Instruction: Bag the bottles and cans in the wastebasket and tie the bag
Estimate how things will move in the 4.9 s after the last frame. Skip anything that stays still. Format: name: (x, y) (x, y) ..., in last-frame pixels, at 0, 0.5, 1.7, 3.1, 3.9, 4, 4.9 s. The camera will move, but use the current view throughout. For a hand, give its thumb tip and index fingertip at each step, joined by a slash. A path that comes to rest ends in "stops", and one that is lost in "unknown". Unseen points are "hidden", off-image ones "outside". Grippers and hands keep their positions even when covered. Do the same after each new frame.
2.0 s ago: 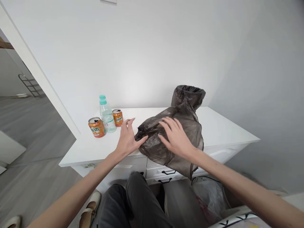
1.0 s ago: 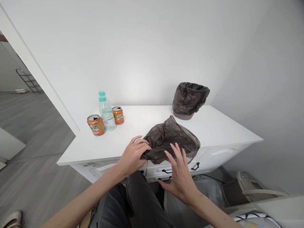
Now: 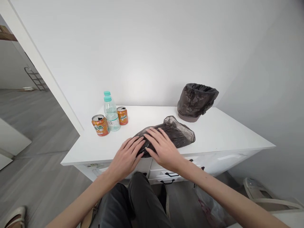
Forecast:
loose black plastic bag: (167, 136) (159, 140) (171, 150) (166, 139) (201, 129) stops
left hand: (140, 152)/(145, 139) (132, 161)/(139, 147) (154, 148)/(159, 143) (140, 140)/(140, 131) stops
right hand: (152, 144)/(147, 130) (170, 136)/(169, 128) (178, 156)/(172, 151) (158, 150)/(159, 140) (198, 133)/(199, 127) (197, 134)/(197, 126) (173, 142)/(171, 131)

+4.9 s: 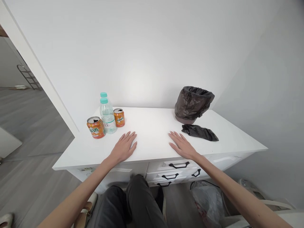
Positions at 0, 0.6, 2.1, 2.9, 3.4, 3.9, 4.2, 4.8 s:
brown wastebasket: (191, 106) (191, 106) (191, 106) (191, 106) (189, 107) (186, 106) (175, 107) (157, 113)
black bin liner: (193, 102) (193, 102) (193, 102) (193, 102) (191, 103) (187, 103) (175, 104) (156, 111)

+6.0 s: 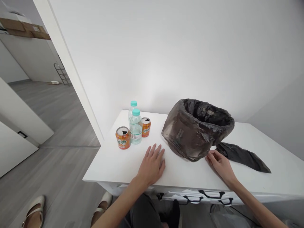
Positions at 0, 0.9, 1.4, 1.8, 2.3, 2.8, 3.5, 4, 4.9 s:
clear bottle with teal cap: (136, 128) (136, 128) (136, 128) (136, 128) (138, 126) (149, 124) (215, 109) (200, 112) (227, 121)
left hand: (163, 160)/(164, 150) (164, 160)/(167, 148) (164, 159)/(168, 148) (164, 159)/(168, 148) (148, 126)/(145, 113) (160, 120)/(153, 108) (227, 103)/(223, 95) (198, 113)/(200, 109) (231, 140)/(219, 134)

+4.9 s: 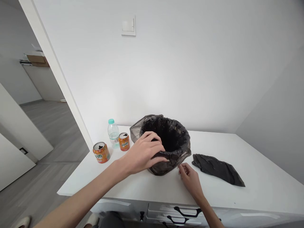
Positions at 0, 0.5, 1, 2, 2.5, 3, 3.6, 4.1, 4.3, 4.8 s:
brown wastebasket: (164, 148) (164, 158) stops
black bin liner: (164, 141) (164, 153) stops
clear bottle with teal cap: (158, 148) (160, 157) stops
clear bottle with teal cap: (114, 133) (113, 125) (113, 117) (147, 147) stops
orange soda can: (124, 142) (124, 142) (124, 142) (124, 142) (125, 141) (137, 142) (154, 143) stops
orange soda can: (101, 153) (101, 153) (101, 153) (101, 153) (101, 153) (101, 153) (101, 153) (103, 153) (102, 149) (166, 137)
left hand: (168, 158)/(163, 153) (130, 121)/(130, 115) (117, 116)/(117, 107) (144, 119)/(146, 119) (128, 143)/(128, 132) unknown

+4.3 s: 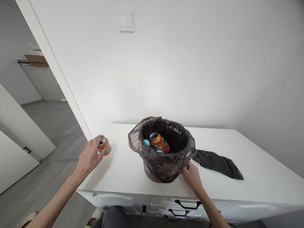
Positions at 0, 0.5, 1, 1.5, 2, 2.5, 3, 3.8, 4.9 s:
black bin liner: (163, 148) (163, 148) (163, 148) (163, 148) (163, 148) (163, 148) (163, 148) (164, 145) (166, 136)
orange soda can: (104, 146) (167, 133) (166, 143) stops
left hand: (109, 148)/(104, 141) (172, 136)/(167, 120) (156, 121)/(153, 113) (126, 154)/(123, 147) (125, 159)/(123, 151) (125, 159)/(123, 151) (125, 159)/(123, 151) (138, 124)/(136, 123) (124, 110)/(127, 108)
right hand: (182, 164)/(183, 168) (182, 163)/(182, 167) (182, 163)/(183, 167) (182, 164)/(182, 167) (183, 165)/(183, 167) (182, 165)/(183, 168) (182, 165)/(183, 167) (194, 135)/(193, 141) (213, 133)/(215, 142)

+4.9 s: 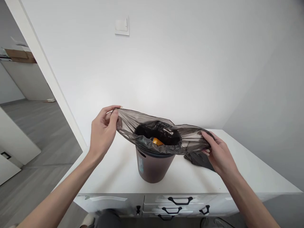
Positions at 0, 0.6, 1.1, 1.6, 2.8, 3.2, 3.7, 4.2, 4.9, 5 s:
left hand: (120, 111)/(123, 109) (103, 144)/(117, 134) (138, 111)/(146, 112) unknown
right hand: (200, 132)/(202, 140) (206, 162)/(192, 154) (188, 115)/(173, 118) (161, 115)/(162, 121) (140, 126)/(136, 125) (156, 112)/(151, 123) (168, 112)/(159, 128) (165, 129)/(163, 126) (162, 131)/(156, 128) (162, 135)/(155, 131)

